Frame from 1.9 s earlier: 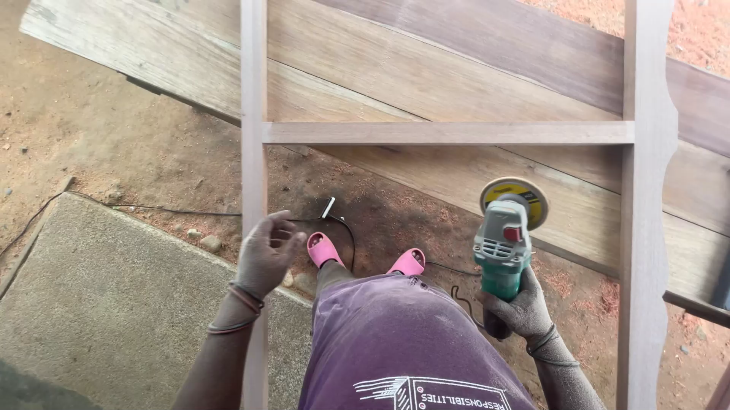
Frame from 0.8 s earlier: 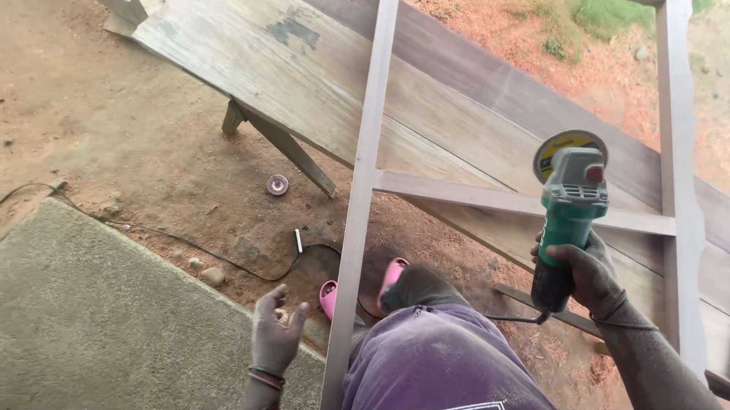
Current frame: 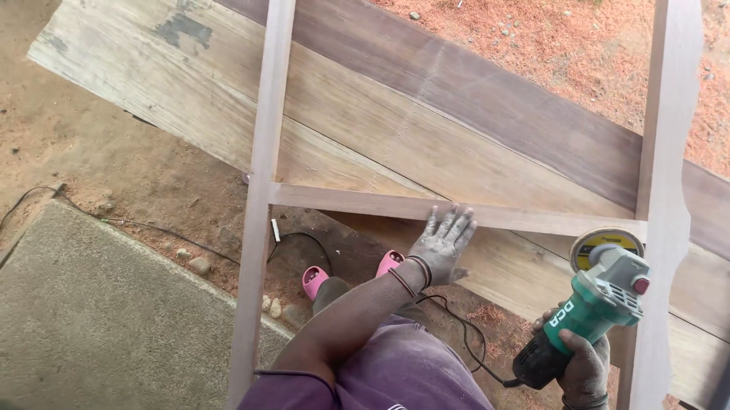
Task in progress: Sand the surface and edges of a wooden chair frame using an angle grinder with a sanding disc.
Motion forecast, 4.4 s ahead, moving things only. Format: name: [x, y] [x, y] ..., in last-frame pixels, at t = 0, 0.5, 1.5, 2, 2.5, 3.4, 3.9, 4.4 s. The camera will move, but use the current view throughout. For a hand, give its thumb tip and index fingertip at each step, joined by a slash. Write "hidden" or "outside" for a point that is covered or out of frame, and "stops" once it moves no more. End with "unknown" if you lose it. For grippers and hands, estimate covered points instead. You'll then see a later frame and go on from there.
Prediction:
green angle grinder with sanding disc: [586, 310] [562, 301] [390, 228] [402, 225] [404, 233] [326, 237] [304, 238] [299, 238]
left hand: [464, 271]/[469, 220] [302, 231]/[276, 187] [345, 316]/[342, 272] [344, 299]/[346, 293] [352, 301]/[350, 299] [332, 318]/[311, 236] [323, 312]/[290, 244] [316, 313]/[282, 243]
right hand: [566, 335]/[564, 305] [544, 327]/[543, 290] [386, 230]/[376, 219] [384, 229]/[382, 224] [381, 235]/[389, 227] [306, 257]/[326, 235] [284, 260]/[301, 236] [281, 261]/[299, 237]

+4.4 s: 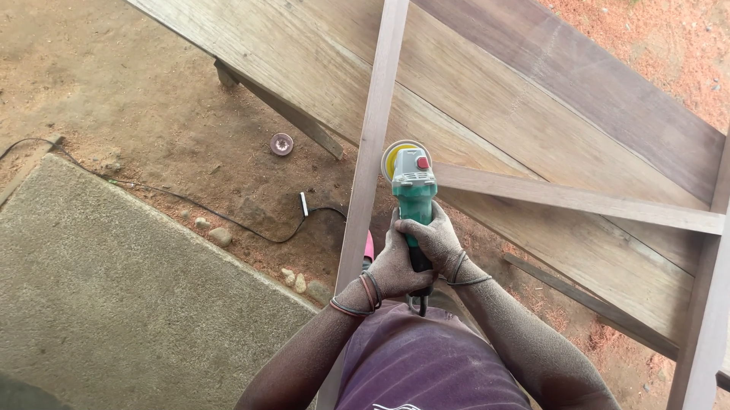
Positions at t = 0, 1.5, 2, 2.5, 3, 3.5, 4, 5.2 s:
green angle grinder with sanding disc: [414, 204] [438, 205] [467, 211] [510, 223] [555, 230] [595, 236] [467, 198] [418, 198]
left hand: [433, 276]/[391, 209] [456, 275]/[427, 220] [478, 282]/[447, 217] [515, 295]/[494, 238] [552, 302]/[530, 246] [582, 303]/[558, 232] [483, 270]/[443, 208] [436, 269]/[399, 223]
right hand: [399, 224]/[408, 204] [423, 224]/[432, 207] [450, 228]/[459, 213] [493, 238]/[501, 225] [544, 241]/[547, 231] [578, 244]/[577, 235] [452, 216]/[459, 201] [405, 220]/[412, 202]

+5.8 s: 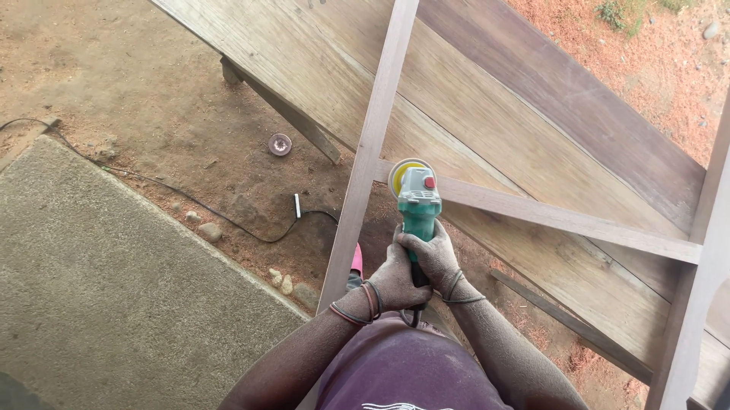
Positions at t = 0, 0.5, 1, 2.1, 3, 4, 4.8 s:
green angle grinder with sanding disc: [419, 218] [421, 223] [452, 232] [549, 261] [600, 272] [652, 289] [408, 204]
left hand: [428, 290]/[392, 229] [430, 296]/[400, 240] [455, 305]/[426, 242] [540, 334]/[514, 270] [588, 341]/[565, 268] [621, 351]/[611, 273] [425, 273]/[396, 225]
right hand: [402, 236]/[412, 220] [404, 243]/[415, 227] [435, 249]/[446, 235] [536, 271]/[538, 261] [587, 278]/[584, 271] [635, 289]/[632, 282] [394, 225]/[403, 209]

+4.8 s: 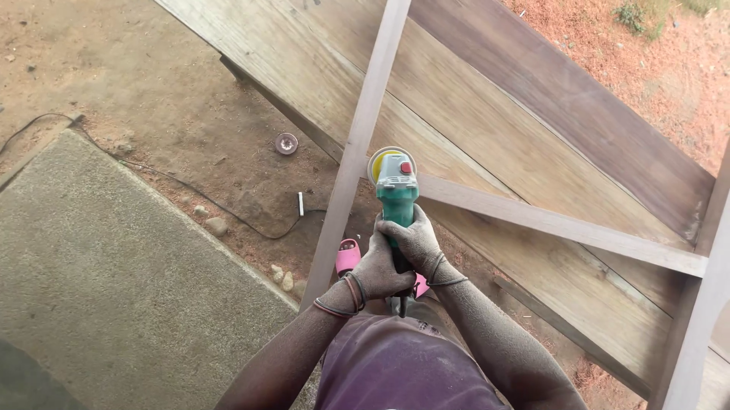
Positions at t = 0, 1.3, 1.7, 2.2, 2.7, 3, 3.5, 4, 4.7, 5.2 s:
green angle grinder with sanding disc: [397, 205] [398, 207] [399, 206] [403, 207] [446, 227] [435, 226] [396, 215] [423, 225] [403, 217] [395, 212]
left hand: [412, 274]/[386, 225] [410, 279]/[378, 226] [407, 280]/[374, 219] [412, 281]/[379, 223] [444, 301]/[420, 230] [435, 300]/[409, 230] [406, 289]/[371, 227] [423, 301]/[395, 230] [411, 289]/[378, 230] [409, 288]/[388, 242]
right hand: [382, 225]/[393, 210] [379, 224]/[391, 210] [380, 224]/[393, 210] [383, 226]/[395, 212] [427, 240]/[436, 228] [415, 240]/[425, 227] [377, 233]/[390, 218] [401, 242]/[412, 227] [382, 234]/[396, 219] [376, 233]/[390, 217]

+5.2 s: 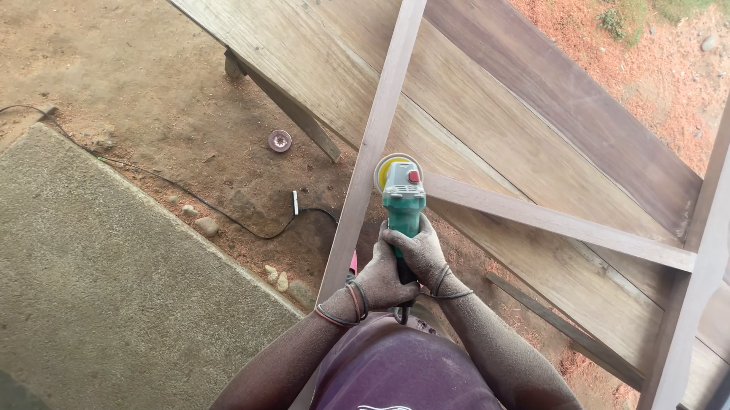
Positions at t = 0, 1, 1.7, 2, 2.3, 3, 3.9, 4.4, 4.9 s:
green angle grinder with sanding disc: [404, 212] [400, 204] [435, 221] [462, 232] [501, 240] [567, 269] [411, 216] [429, 229] [470, 248]
left hand: [416, 287]/[394, 242] [412, 278]/[376, 220] [436, 294]/[408, 235] [461, 305]/[435, 242] [497, 312]/[481, 252] [552, 338]/[534, 267] [423, 287]/[398, 230] [432, 304]/[409, 253] [463, 319]/[447, 258]
right hand: [387, 233]/[399, 217] [382, 223]/[394, 207] [417, 238]/[427, 225] [446, 245]/[454, 233] [484, 252]/[489, 242] [554, 277]/[555, 269] [394, 236]/[405, 222] [412, 247]/[425, 233] [451, 260]/[460, 249]

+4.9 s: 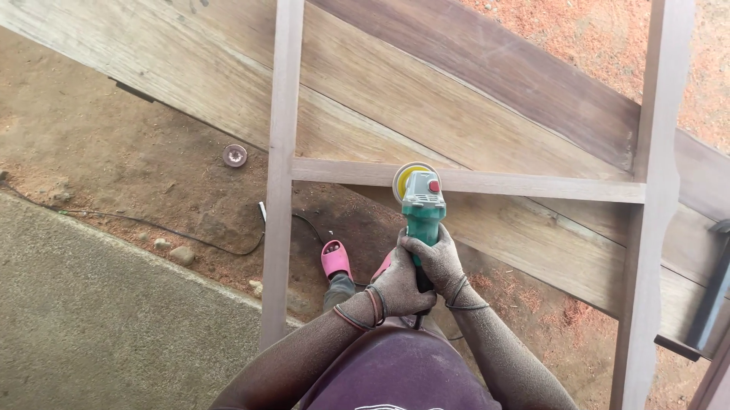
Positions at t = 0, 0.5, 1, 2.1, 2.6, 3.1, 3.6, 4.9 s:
green angle grinder with sanding disc: [423, 222] [456, 224] [354, 211] [399, 221] [336, 211] [377, 219] [407, 224] [518, 227]
left hand: [432, 294]/[405, 238] [456, 303]/[427, 233] [380, 282]/[351, 230] [408, 298]/[373, 231] [360, 284]/[325, 230] [395, 293]/[366, 244] [421, 299]/[390, 249] [520, 302]/[487, 243]
right hand: [404, 240]/[415, 226] [437, 240]/[443, 227] [340, 236]/[353, 216] [380, 240]/[392, 224] [322, 237]/[337, 218] [358, 242]/[372, 224] [390, 245]/[403, 230] [508, 240]/[511, 230]

